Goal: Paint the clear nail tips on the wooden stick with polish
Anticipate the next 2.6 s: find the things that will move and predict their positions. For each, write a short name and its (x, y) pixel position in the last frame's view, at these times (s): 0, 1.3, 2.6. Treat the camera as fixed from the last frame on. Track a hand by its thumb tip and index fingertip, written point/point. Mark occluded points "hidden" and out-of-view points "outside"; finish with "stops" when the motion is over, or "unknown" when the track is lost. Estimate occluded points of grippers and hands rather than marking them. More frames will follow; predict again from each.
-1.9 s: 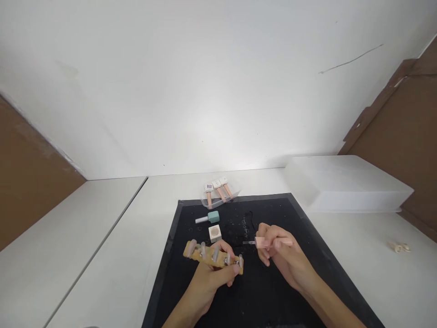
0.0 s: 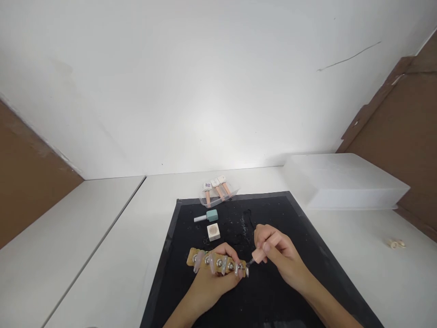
right hand: (263, 243)/(262, 258) (266, 246)/(259, 254) (261, 234)/(257, 242)

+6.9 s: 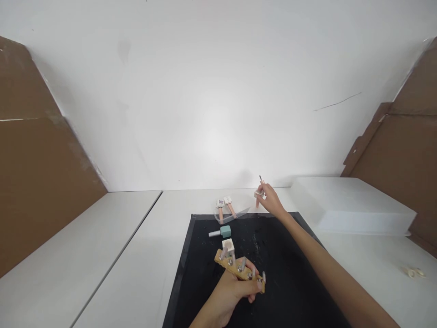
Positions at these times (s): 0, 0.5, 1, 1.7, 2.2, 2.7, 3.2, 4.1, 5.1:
wooden stick with nail tips: (240, 270) (240, 270) (240, 269) (241, 269) (239, 265) (237, 262) (237, 259) (241, 258) (241, 260)
pink-handled polish brush: hidden hidden hidden (272, 183) (289, 206) (284, 240) (275, 253) (276, 244) (278, 248)
left hand: (265, 287)/(254, 276) (266, 286)/(255, 275) (266, 286)/(255, 276) (267, 286)/(255, 275) (265, 277)/(254, 270) (262, 270)/(253, 265) (261, 265)/(251, 262) (265, 267)/(255, 263) (266, 267)/(256, 264)

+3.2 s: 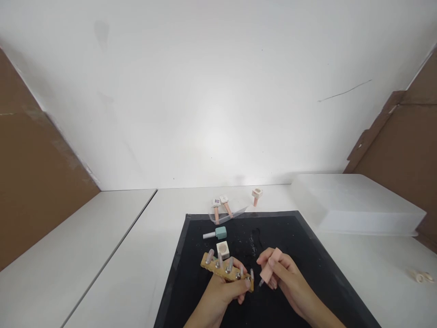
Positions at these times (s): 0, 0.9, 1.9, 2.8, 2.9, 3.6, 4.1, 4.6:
pink-handled polish brush: (270, 266) (272, 255) (273, 261) (271, 267) (270, 262) (271, 266) (271, 262) (271, 257)
right hand: (267, 256)/(258, 265) (272, 250)/(269, 264) (273, 252)/(271, 268) (268, 258)/(268, 273) (269, 254)/(268, 270) (268, 255)/(270, 272) (268, 252)/(267, 267) (269, 250)/(262, 255)

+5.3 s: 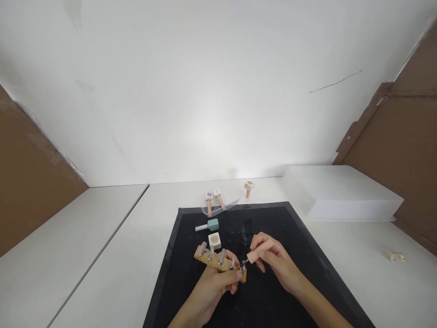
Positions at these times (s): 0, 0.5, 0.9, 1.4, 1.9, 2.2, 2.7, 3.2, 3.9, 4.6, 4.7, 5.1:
pink-handled polish brush: (258, 252) (259, 255) (260, 257) (261, 258) (263, 261) (263, 262) (263, 260) (265, 247) (259, 257) (259, 248) stops
right hand: (257, 247)/(252, 252) (257, 258)/(254, 258) (257, 252)/(260, 266) (257, 253)/(253, 254) (257, 262)/(258, 268) (257, 266)/(259, 271) (257, 265)/(260, 268) (262, 253)/(261, 247) (257, 260)/(258, 268) (255, 245)/(256, 254) (257, 243)/(255, 249) (258, 242)/(254, 249)

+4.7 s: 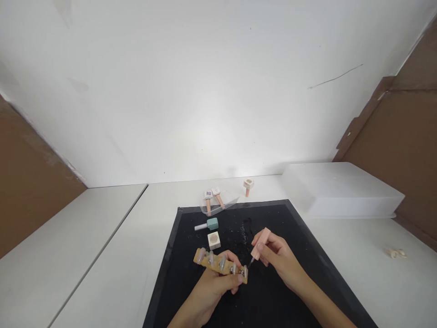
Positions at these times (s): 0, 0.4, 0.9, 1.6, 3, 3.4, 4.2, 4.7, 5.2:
wooden stick with nail tips: (221, 265) (221, 265) (224, 263) (225, 261) (233, 260) (231, 258) (232, 264) stops
pink-handled polish brush: (259, 246) (259, 248) (260, 246) (262, 243) (266, 239) (266, 240) (263, 241) (265, 237) (262, 241)
left hand: (247, 277)/(239, 269) (247, 278)/(239, 269) (244, 274)/(243, 257) (242, 272)/(241, 254) (237, 261)/(241, 256) (235, 255)/(240, 254) (244, 276)/(242, 254) stops
right hand: (256, 242)/(254, 249) (256, 242)/(253, 249) (257, 240)/(253, 247) (259, 236)/(255, 245) (264, 232)/(258, 240) (264, 231)/(258, 240) (261, 233)/(256, 241) (261, 229)/(258, 238) (258, 232)/(255, 242)

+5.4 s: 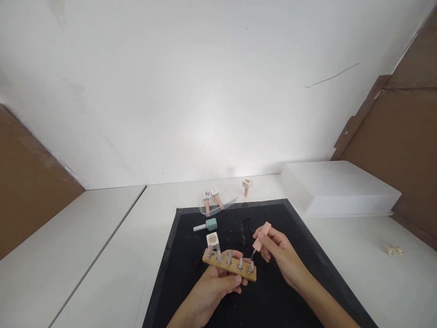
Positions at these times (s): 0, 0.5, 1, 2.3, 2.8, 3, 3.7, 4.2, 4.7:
right hand: (258, 231)/(254, 239) (257, 233)/(253, 241) (259, 234)/(253, 240) (262, 240)/(255, 245) (264, 238)/(256, 243) (265, 235)/(255, 243) (264, 233)/(256, 236) stops

